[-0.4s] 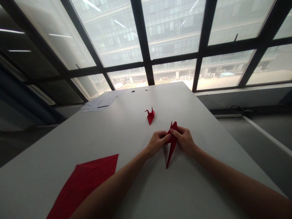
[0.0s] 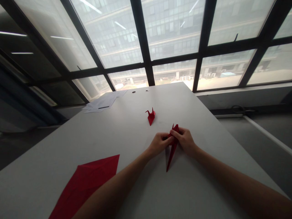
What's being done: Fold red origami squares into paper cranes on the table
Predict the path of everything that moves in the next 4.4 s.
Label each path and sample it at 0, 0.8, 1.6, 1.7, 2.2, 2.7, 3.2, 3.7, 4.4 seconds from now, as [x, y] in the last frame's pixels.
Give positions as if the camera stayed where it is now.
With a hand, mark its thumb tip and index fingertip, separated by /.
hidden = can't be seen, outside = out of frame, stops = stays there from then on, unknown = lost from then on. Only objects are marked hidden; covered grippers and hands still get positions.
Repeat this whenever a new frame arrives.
red origami crane: [174, 140] [160, 125] [161, 125] [161, 125] [160, 125] [161, 125] [162, 125] [168, 128] [169, 129]
left hand: [175, 137]/[173, 143] [164, 129]/[163, 128] [165, 129]/[165, 129] [165, 129]/[166, 130] [165, 129]/[165, 128] [164, 128]/[165, 130] [165, 129]/[167, 132] [172, 134]/[172, 133] [173, 134]/[175, 132]
right hand: [171, 130]/[172, 134] [166, 136]/[169, 131] [172, 131]/[171, 134] [172, 131]/[171, 133] [174, 130]/[174, 131] [170, 135]/[166, 132] [174, 131]/[171, 133] [174, 132]/[172, 121] [174, 129]/[174, 131]

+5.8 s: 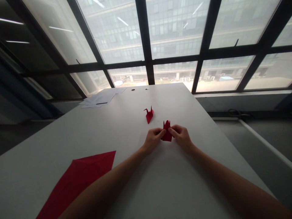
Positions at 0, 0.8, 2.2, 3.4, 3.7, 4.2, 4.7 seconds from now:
left hand: [166, 130]/[167, 134] [170, 133]/[168, 128] [165, 130]/[166, 130] [165, 131]/[162, 130] [164, 130]/[164, 129] [164, 130]/[162, 126] [166, 130]/[166, 130]

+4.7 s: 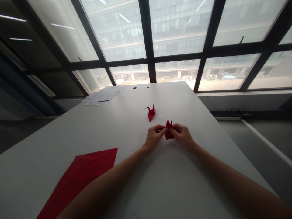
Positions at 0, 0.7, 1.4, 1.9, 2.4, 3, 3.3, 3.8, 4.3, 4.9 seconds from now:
red origami crane: [169, 131] [170, 132] [171, 131] [169, 128] [168, 126] [170, 123] [168, 123] [168, 123] [168, 126] [168, 126]
left hand: [168, 129]/[168, 129] [168, 128]/[168, 130] [170, 130]/[169, 131] [169, 128]/[169, 128] [167, 127]/[168, 127] [168, 127]/[170, 127] [167, 127]/[168, 127] [159, 122]/[167, 130] [168, 128]/[168, 128] [168, 129]/[166, 122]
right hand: [169, 129]/[168, 129] [168, 130]/[169, 132] [170, 128]/[169, 128] [171, 126]/[172, 129] [170, 128]/[170, 128] [171, 126]/[171, 126] [171, 127]/[175, 125] [172, 128]/[172, 128] [171, 129]/[173, 126] [170, 128]/[170, 122]

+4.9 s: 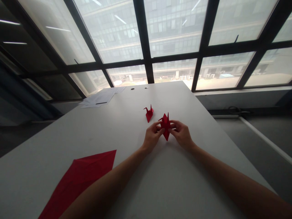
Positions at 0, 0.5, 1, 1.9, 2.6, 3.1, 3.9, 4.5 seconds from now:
red origami crane: [166, 126] [167, 129] stops
left hand: [166, 129]/[164, 122] [166, 129]/[166, 127] [167, 129]/[167, 128] [165, 128]/[164, 129] [166, 129]/[166, 130] [164, 128]/[164, 129] [164, 127]/[164, 128] [167, 129]/[167, 128]
right hand: [168, 128]/[168, 122] [168, 128]/[168, 125] [167, 129]/[167, 129] stops

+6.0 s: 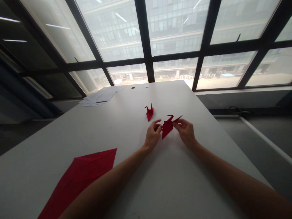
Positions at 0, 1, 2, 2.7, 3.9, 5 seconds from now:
red origami crane: [168, 126] [163, 117] [157, 114] stops
red square paper sheet: [80, 179] [80, 179] [80, 179] [80, 179] [162, 159] [167, 155]
left hand: [161, 125]/[161, 120] [149, 124]/[150, 122] [150, 124]/[151, 122] [155, 124]/[157, 122] [166, 157]/[164, 139] [166, 159]/[166, 139]
right hand: [173, 122]/[173, 122] [168, 112]/[168, 112] [161, 110]/[160, 111] [172, 106]/[171, 104] [169, 137]/[163, 135] [169, 141]/[165, 131]

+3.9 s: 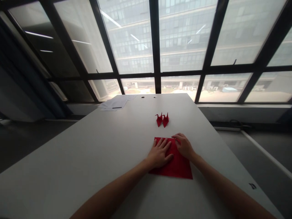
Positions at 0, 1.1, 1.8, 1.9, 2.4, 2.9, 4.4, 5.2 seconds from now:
red square paper sheet: [171, 157] [175, 154] [173, 152] [173, 152] [174, 152] [174, 151] [172, 146] [174, 146]
left hand: [174, 156]/[172, 142] [174, 158]/[174, 142] [170, 156]/[168, 137] [170, 156]/[170, 138] [171, 156]/[169, 138] [168, 154]/[169, 137] [164, 143]/[167, 142] [167, 143]/[169, 139]
right hand: [176, 140]/[171, 138] [176, 143]/[173, 136] [177, 144]/[178, 134] [177, 144]/[176, 134] [176, 148]/[176, 136] [177, 147]/[175, 135] [181, 142]/[178, 141] [181, 140]/[179, 130]

